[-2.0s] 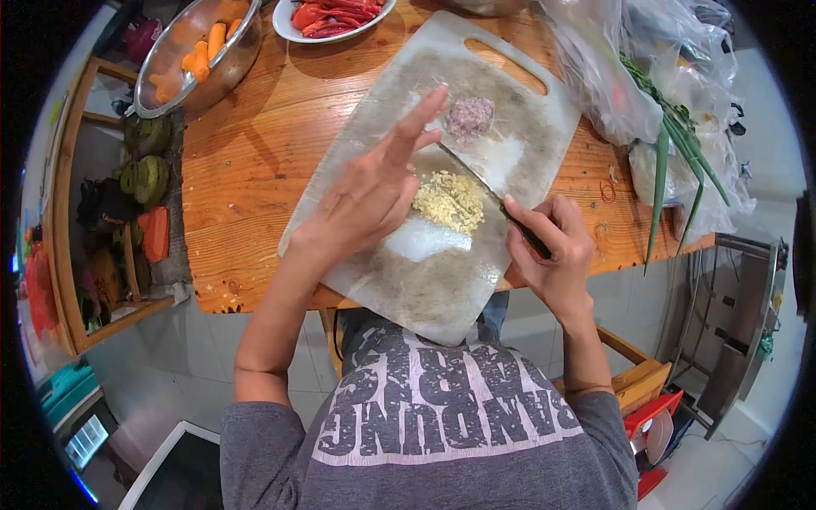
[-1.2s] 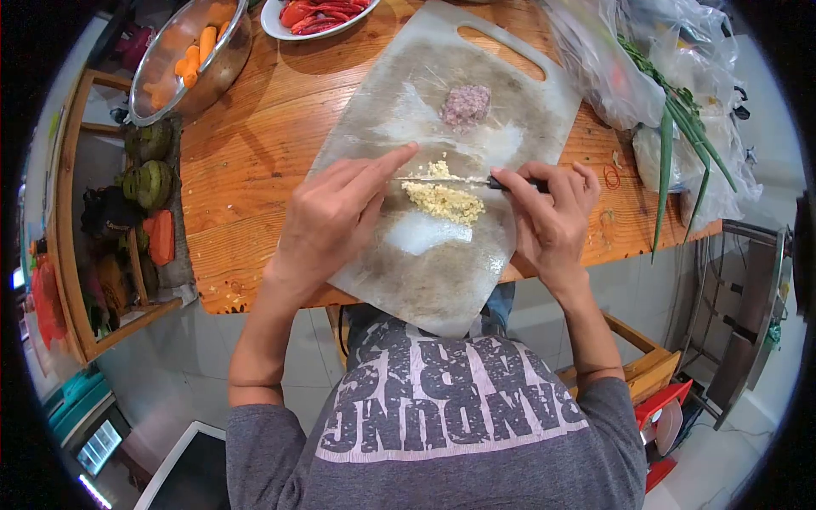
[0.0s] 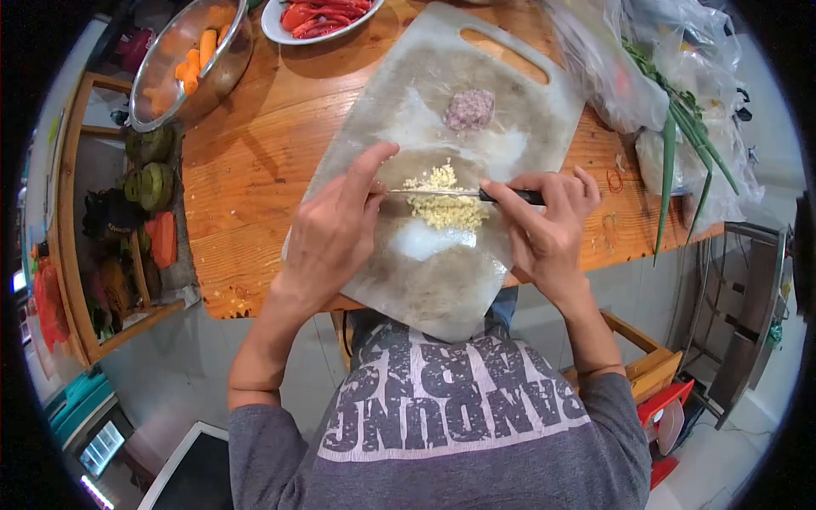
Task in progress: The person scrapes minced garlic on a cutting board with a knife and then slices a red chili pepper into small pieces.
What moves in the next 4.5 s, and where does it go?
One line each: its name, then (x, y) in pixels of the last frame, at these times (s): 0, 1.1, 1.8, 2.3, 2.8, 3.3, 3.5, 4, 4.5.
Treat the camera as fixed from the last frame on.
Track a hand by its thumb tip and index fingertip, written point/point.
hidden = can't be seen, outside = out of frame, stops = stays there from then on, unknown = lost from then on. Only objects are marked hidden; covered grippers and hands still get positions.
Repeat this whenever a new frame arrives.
black-handled kitchen knife: (464, 193) (465, 193) (463, 168) (468, 195) (475, 213) (478, 224) (479, 213) (472, 196) (468, 178)
left hand: (379, 197)/(391, 144) (375, 197)/(384, 146) (378, 170)/(384, 121) (383, 196)/(391, 156) (394, 217)/(397, 184) (402, 236)/(403, 213) (399, 217)/(401, 193) (391, 206)/(393, 177) (384, 192)/(380, 161)
right hand: (505, 213)/(485, 187) (499, 207)/(484, 186) (506, 184)/(486, 162) (504, 208)/(488, 186) (515, 220)/(496, 200) (518, 231)/(502, 213) (518, 217)/(501, 198) (509, 209)/(493, 189) (507, 198)/(490, 177)

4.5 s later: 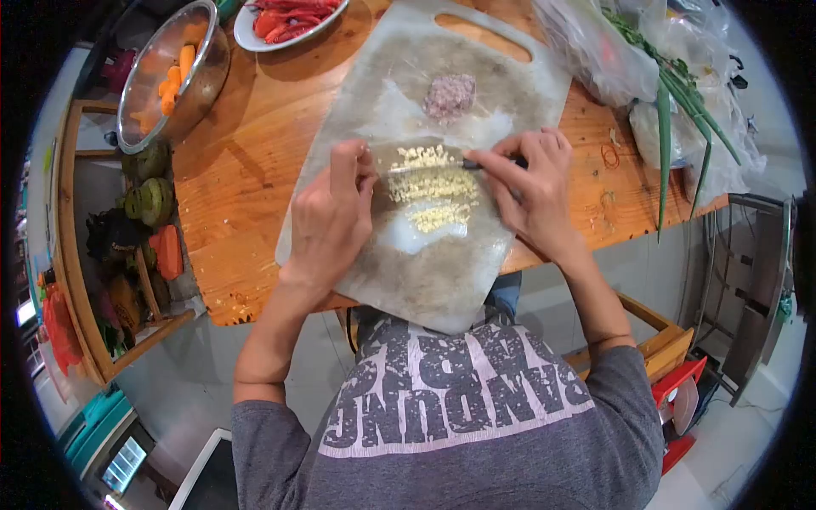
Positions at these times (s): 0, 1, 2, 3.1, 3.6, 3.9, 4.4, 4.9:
black-handled kitchen knife: (451, 166) (448, 158) (463, 217) (466, 231) (487, 188) (497, 159) (505, 159) (468, 183)
left hand: (368, 188)/(359, 158) (362, 170)/(347, 137) (386, 230)/(380, 214) (367, 230)/(341, 192) (321, 203)/(306, 167) (361, 220)/(342, 171) (412, 232)/(396, 171) (439, 246)/(448, 197)
right hand: (496, 183)/(474, 163) (491, 167)/(471, 147) (505, 224)/(486, 206) (518, 236)/(501, 211) (530, 205)/(516, 178) (537, 184)/(528, 157) (545, 185)/(538, 161) (511, 203)/(506, 180)

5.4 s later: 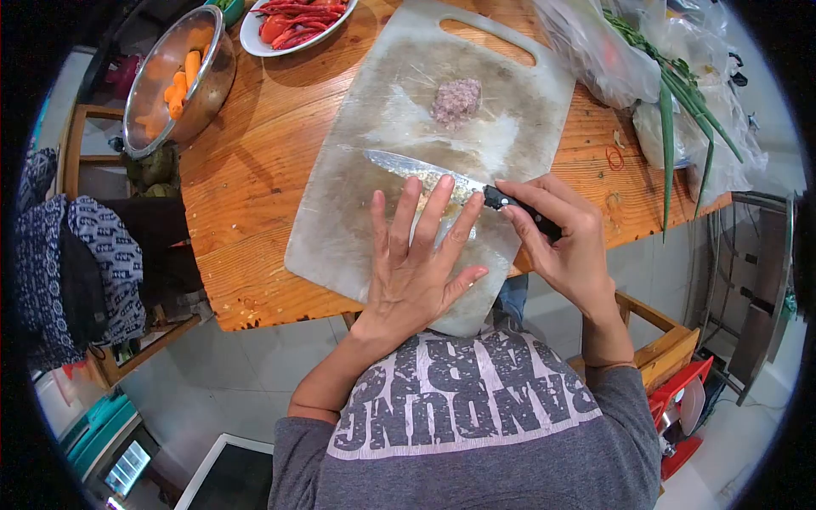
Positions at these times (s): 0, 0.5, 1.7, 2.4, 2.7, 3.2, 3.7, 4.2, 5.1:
black-handled kitchen knife: (467, 186) (477, 200) (549, 206) (526, 204) (507, 208) (473, 209) (479, 217) (501, 219) (501, 240)
left hand: (487, 270)/(482, 204) (491, 276)/(484, 201) (480, 267)/(449, 181) (463, 269)/(426, 184) (488, 293)/(447, 190) (497, 301)/(481, 205) (498, 303)/(487, 207) (493, 295)/(476, 195) (339, 256)/(419, 193)
right hand: (509, 213)/(506, 187) (518, 227)/(515, 200) (583, 237)/(585, 206) (565, 233)/(567, 211) (554, 237)/(556, 227) (524, 232)/(530, 232) (525, 241)/(533, 247) (547, 245)/(547, 247) (533, 275)/(530, 241)

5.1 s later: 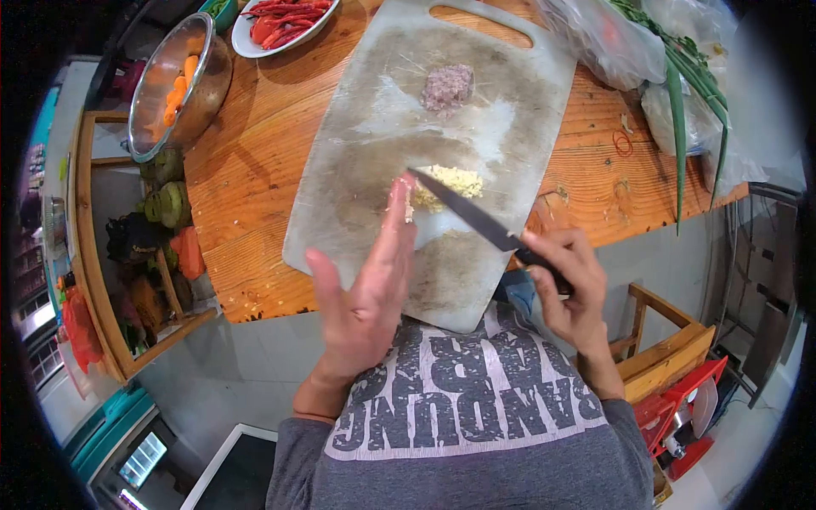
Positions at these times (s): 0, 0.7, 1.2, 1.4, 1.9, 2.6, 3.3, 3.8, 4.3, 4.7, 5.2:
black-handled kitchen knife: (495, 232) (481, 224) (459, 242) (455, 231) (474, 226) (441, 242) (438, 231) (495, 232) (481, 208) (494, 215) (508, 185)
pile of minced garlic: (449, 182) (449, 182) (449, 182) (432, 183) (446, 167) stops
left hand: (307, 255)/(404, 186) (295, 217)/(400, 196) (269, 263)/(310, 180) (260, 253)/(284, 170) (353, 247)/(326, 146) (284, 275)/(273, 177) (306, 276)/(278, 173) (335, 262)/(313, 159) (349, 248)/(327, 151) (353, 241)/(334, 143) (485, 268)/(468, 174)
right hand: (530, 269)/(525, 234) (518, 260)/(509, 228) (500, 268)/(496, 246) (493, 261)/(488, 239) (512, 255)/(505, 232) (485, 269)/(471, 249) (476, 260)/(469, 236) (535, 259)/(528, 241) (518, 233)/(510, 212) (534, 242)/(527, 220) (550, 218)/(548, 201)

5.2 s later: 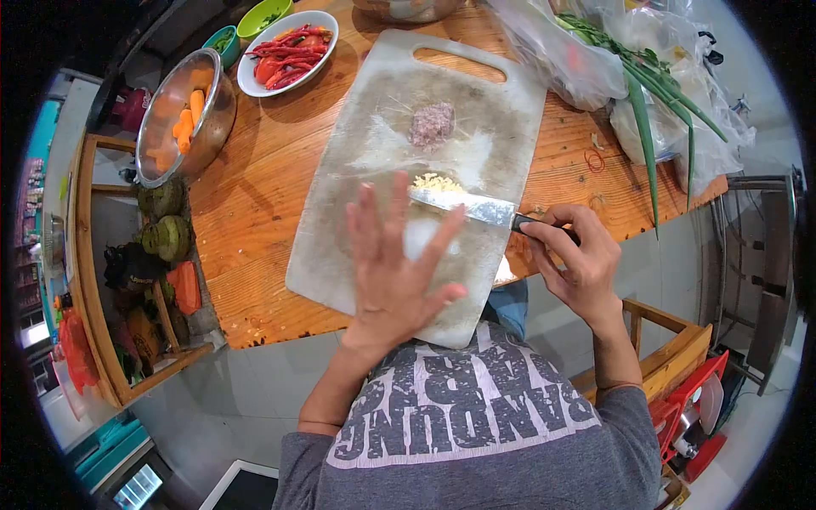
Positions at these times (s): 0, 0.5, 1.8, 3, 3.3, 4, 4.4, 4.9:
black-handled kitchen knife: (495, 214) (521, 225) (474, 140) (488, 146) (477, 128) (468, 118) (485, 127) (474, 127)
pile of minced shallot: (431, 125) (431, 125) (431, 125) (431, 103) (429, 103) (425, 93) stops
left hand: (476, 291)/(456, 205) (474, 270)/(453, 195) unknown
right hand: (536, 243)/(532, 225) (559, 258)/(560, 242) (518, 152)/(504, 130) (531, 157)/(518, 136) (524, 137)/(509, 118) (513, 139)/(498, 115) (527, 149)/(512, 129) (521, 152)/(508, 131)

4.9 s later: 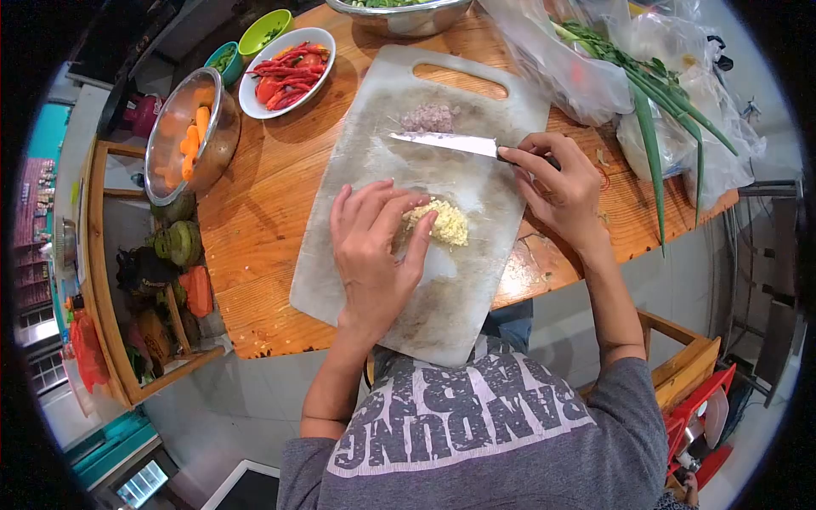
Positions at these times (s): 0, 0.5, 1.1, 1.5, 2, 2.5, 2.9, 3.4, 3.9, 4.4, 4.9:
black-handled kitchen knife: (477, 147) (476, 141) (524, 198) (445, 266) (474, 237) (491, 247) (501, 226) (473, 241) (455, 235) (465, 210) (496, 240)
pile of minced garlic: (442, 222) (442, 222) (442, 222) (442, 222) (455, 201) (471, 192) (465, 191) (468, 184) (476, 182) stops
left hand: (426, 217)/(417, 189) (449, 178)/(427, 126) (410, 148)/(407, 117) (355, 149)/(410, 132) (341, 158)/(395, 128) (349, 182)/(388, 139) (331, 205)/(371, 154) unknown
right hand: (522, 170)/(509, 151) (519, 170)/(502, 148) (561, 234)/(560, 198) (478, 309)/(465, 273) (505, 279)/(493, 242) (528, 282)/(514, 251) (535, 257)/(519, 232) (513, 275)/(495, 247) (492, 276)/(477, 240) (500, 252)/(486, 216) (528, 277)/(519, 247)

